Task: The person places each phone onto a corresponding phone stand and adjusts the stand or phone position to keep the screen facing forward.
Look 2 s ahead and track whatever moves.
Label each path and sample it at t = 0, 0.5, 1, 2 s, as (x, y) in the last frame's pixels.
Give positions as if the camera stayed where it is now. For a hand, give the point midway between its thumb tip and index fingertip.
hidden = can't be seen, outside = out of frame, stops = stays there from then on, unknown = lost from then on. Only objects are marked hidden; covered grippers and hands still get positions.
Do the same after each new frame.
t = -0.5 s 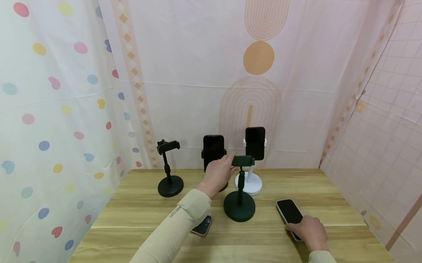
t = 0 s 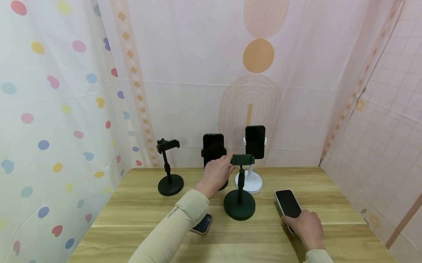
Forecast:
phone in white case: (290, 210) (287, 201) (283, 191) (275, 175)
right hand: (281, 218) (277, 211) (273, 201) (264, 181)

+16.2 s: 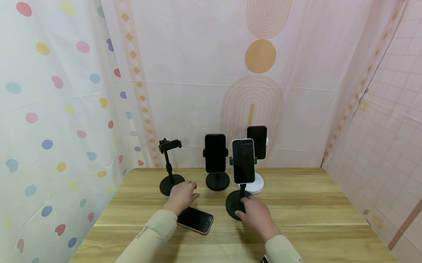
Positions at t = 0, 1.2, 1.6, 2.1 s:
left hand: (188, 192) (168, 180) (161, 171) (162, 164)
right hand: (229, 205) (230, 220) stops

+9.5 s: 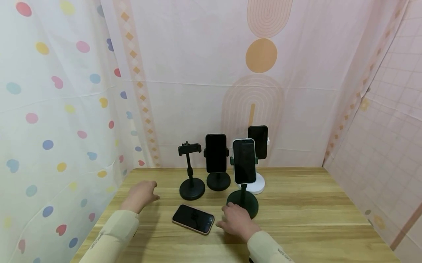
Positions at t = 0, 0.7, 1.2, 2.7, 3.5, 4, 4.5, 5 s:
phone in pink case: (194, 219) (194, 219) (193, 219) (194, 221) (196, 220) (196, 211) (196, 203) (197, 194)
left hand: (148, 193) (146, 199) (146, 200) (148, 201) (150, 200) (150, 199) (153, 194) (159, 181)
right hand: (210, 216) (199, 218) (192, 219) (192, 225) (196, 226) (195, 218) (194, 209) (192, 201)

